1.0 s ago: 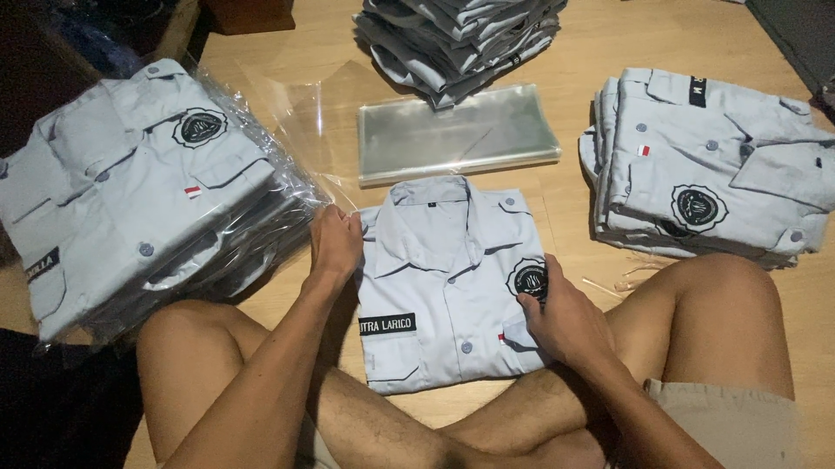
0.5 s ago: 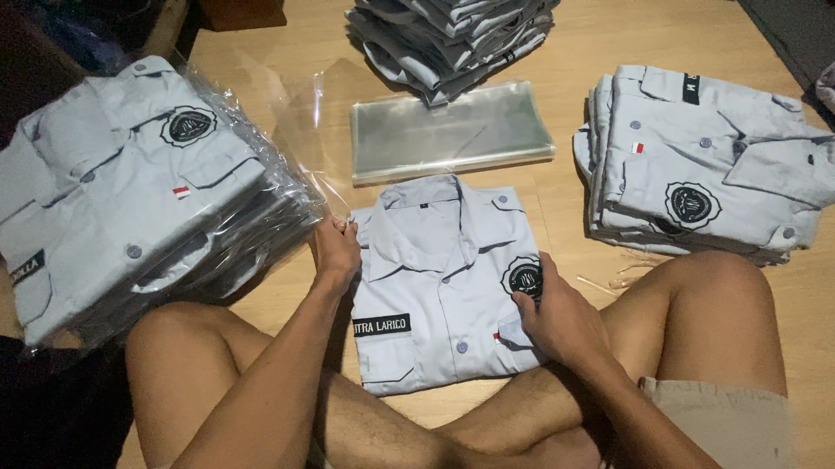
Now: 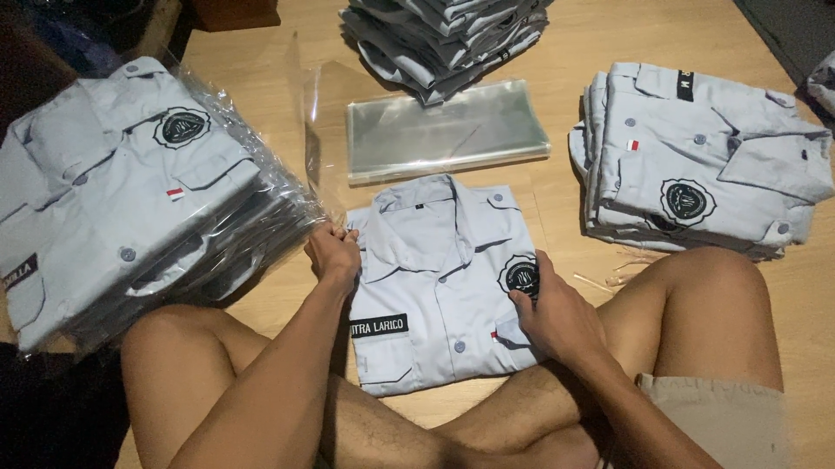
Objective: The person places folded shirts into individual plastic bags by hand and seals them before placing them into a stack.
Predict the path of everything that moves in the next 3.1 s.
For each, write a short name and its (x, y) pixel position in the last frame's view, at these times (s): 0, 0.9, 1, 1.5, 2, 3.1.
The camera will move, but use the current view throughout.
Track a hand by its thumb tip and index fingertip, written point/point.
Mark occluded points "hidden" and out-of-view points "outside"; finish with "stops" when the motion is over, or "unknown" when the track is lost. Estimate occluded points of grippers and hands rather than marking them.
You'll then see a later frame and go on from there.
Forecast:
folded light grey uniform shirt with LARICO name tag: (442, 285) (444, 286) (443, 286) (444, 284) (447, 286) (457, 262)
clear plastic bag: (326, 141) (324, 135) (323, 135) (311, 147) (289, 147) (289, 147)
left hand: (353, 235)/(346, 243) (347, 225)/(343, 229) (335, 225)/(334, 227) (342, 249)/(331, 259) (369, 265)/(308, 256) (378, 238)/(364, 237)
right hand: (512, 295)/(539, 255) (514, 293)/(540, 253) (515, 292)/(539, 254) (511, 252)/(543, 245) (514, 250)/(526, 248) (529, 227)/(537, 227)

